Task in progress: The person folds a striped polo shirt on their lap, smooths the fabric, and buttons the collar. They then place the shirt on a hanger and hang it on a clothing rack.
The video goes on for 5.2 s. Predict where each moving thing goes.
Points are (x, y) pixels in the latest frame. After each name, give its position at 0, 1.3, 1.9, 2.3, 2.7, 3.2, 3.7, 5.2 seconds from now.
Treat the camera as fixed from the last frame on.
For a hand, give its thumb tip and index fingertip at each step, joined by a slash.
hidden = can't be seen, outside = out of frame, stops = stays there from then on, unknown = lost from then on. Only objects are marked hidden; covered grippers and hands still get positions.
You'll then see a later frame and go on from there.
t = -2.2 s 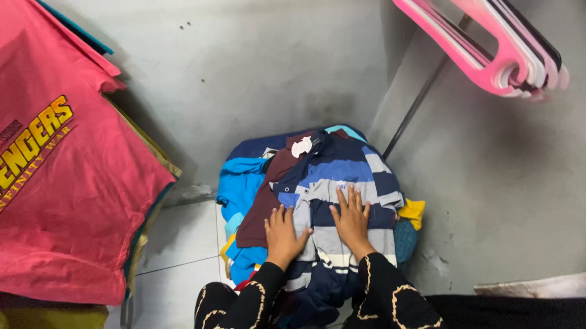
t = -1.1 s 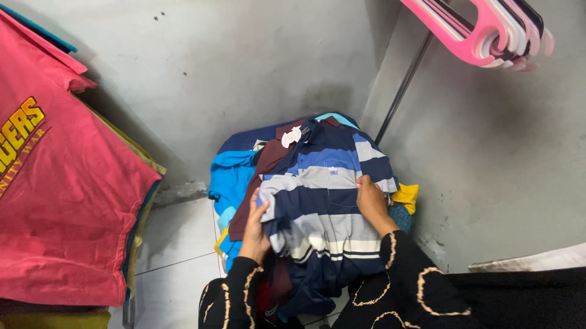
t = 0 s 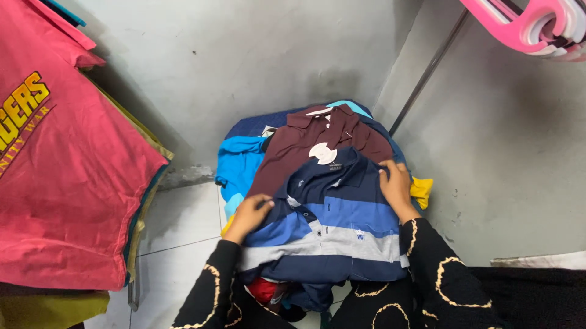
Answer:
blue and grey striped polo shirt: (325, 242) (314, 213) (314, 224) (314, 250) (316, 248) (317, 245) (319, 239) (315, 243)
left hand: (271, 205)/(271, 200) (307, 271)/(288, 238) (302, 254)/(296, 250) (292, 253)/(289, 245) (282, 191)/(290, 175) (291, 175)/(283, 159) (296, 167)/(292, 144) (309, 222)/(307, 198)
right hand: (382, 173)/(380, 165) (337, 208)/(346, 192) (335, 244)/(342, 240) (340, 242)/(341, 238) (350, 164)/(340, 161) (341, 167)/(342, 158) (351, 156)/(346, 151) (304, 202)/(302, 203)

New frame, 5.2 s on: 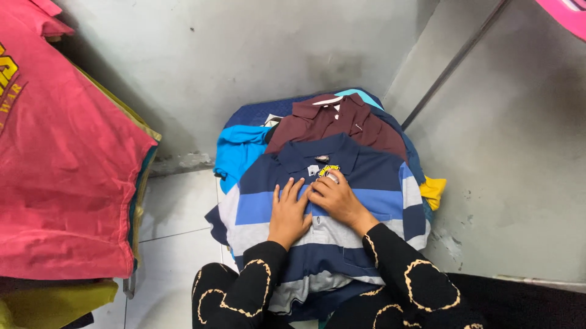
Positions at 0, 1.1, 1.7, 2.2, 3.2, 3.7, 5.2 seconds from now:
left hand: (312, 212)/(312, 187) (220, 187)/(219, 185) (211, 167)/(217, 170) (215, 159)/(210, 159) (183, 196)/(179, 192) (324, 196)/(322, 171) (323, 196)/(319, 170)
right hand: (311, 191)/(308, 192) (304, 186)/(302, 172) (304, 186)/(299, 172) (303, 186)/(299, 171) (300, 184)/(296, 170) (373, 157)/(371, 144) (419, 203)/(422, 202)

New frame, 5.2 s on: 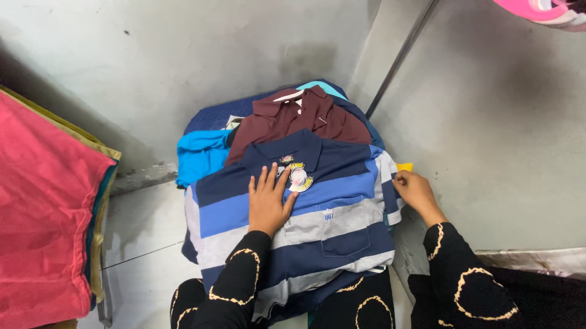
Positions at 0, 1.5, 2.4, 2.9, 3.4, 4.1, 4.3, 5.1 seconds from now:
left hand: (297, 193)/(289, 168) (297, 195)/(287, 168) (291, 192)/(291, 172) (270, 191)/(254, 171) (272, 191)/(251, 168) (288, 242)/(261, 206) (288, 243)/(261, 206) (267, 248)/(237, 219)
right hand: (393, 184)/(396, 182) (307, 137)/(318, 132) (319, 167)/(331, 145) (294, 189)/(301, 164) (293, 189)/(306, 162) (285, 220)/(293, 190) (285, 219)/(293, 190) (319, 223)/(335, 191)

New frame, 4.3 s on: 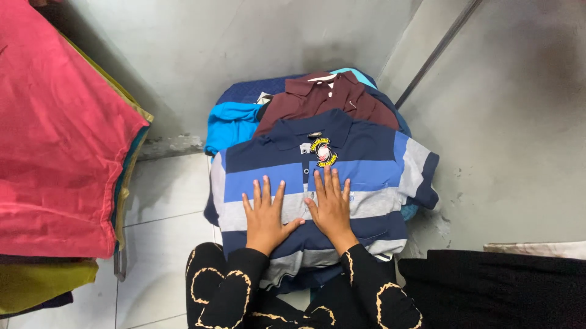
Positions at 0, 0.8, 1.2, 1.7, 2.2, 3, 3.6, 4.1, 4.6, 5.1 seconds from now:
blue and grey striped polo shirt: (309, 208) (313, 205) (311, 207) (312, 207) (312, 209) (311, 212) (312, 212) (314, 211) (304, 209) (279, 217)
left hand: (304, 222)/(283, 183) (284, 224)/(259, 191) (301, 188)/(279, 156) (302, 187)/(279, 157) (288, 189)/(264, 162) (318, 199)/(292, 166) (316, 199)/(303, 168) (315, 196)/(305, 167) (317, 180)/(294, 155) (272, 213)/(273, 188)
right hand: (304, 199)/(315, 172) (335, 207)/(355, 179) (336, 160)/(351, 141) (335, 164)/(349, 144) (343, 164)/(349, 144) (312, 147)/(311, 144) (305, 150)/(304, 150) (374, 137)/(380, 128) (335, 165)/(337, 156) (317, 172)/(311, 147)

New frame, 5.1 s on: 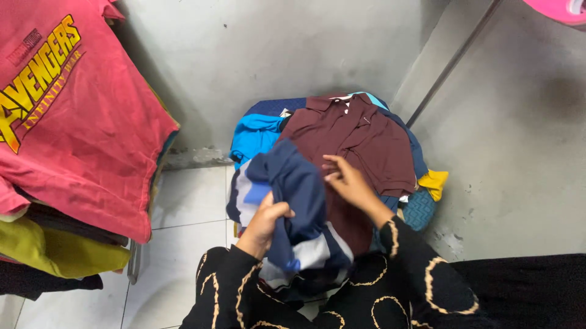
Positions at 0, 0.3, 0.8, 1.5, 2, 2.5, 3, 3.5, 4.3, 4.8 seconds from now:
blue and grey striped polo shirt: (291, 219) (330, 243) (327, 224) (315, 194) (316, 191) (331, 208) (325, 224) stops
left hand: (285, 214)/(288, 192) (298, 255)/(320, 221) (228, 212)/(238, 199) (258, 204)/(242, 210) (241, 207)/(235, 215) (246, 238)/(240, 216) (304, 223)/(291, 191) (283, 215)/(265, 188) (282, 197)/(271, 173) (313, 213)/(314, 190)
right hand: (329, 180)/(325, 156) (351, 180)/(355, 156) (475, 194)/(491, 175) (383, 182)/(390, 186) (399, 174)/(399, 175) (431, 200)/(439, 202) (334, 201)/(342, 183) (340, 204)/(353, 175) (362, 182)/(371, 158) (312, 204)/(319, 182)

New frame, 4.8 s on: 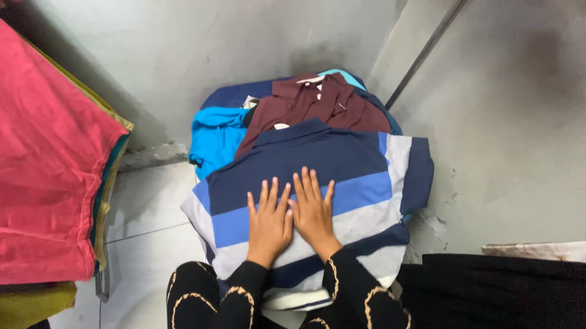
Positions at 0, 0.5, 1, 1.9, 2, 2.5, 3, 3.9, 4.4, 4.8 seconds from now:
blue and grey striped polo shirt: (307, 224) (302, 226) (299, 221) (302, 224) (303, 225) (304, 223) (305, 225) (304, 230) (307, 239) (308, 237)
left hand: (291, 211)/(290, 186) (250, 230)/(224, 206) (290, 233)/(273, 200) (286, 201)/(276, 170) (280, 195)/(268, 166) (252, 180)/(246, 160) (225, 179)/(222, 169) (211, 201)/(208, 196) (226, 225)/(223, 207) (222, 223)/(216, 217)
right hand: (289, 200)/(294, 175) (346, 202)/(367, 178) (285, 222)/(293, 188) (288, 200)/(289, 164) (305, 178)/(310, 145) (328, 161)/(329, 135) (359, 140)/(353, 125) (388, 159)/(381, 149) (385, 181)/(377, 167) (372, 178)/(375, 173)

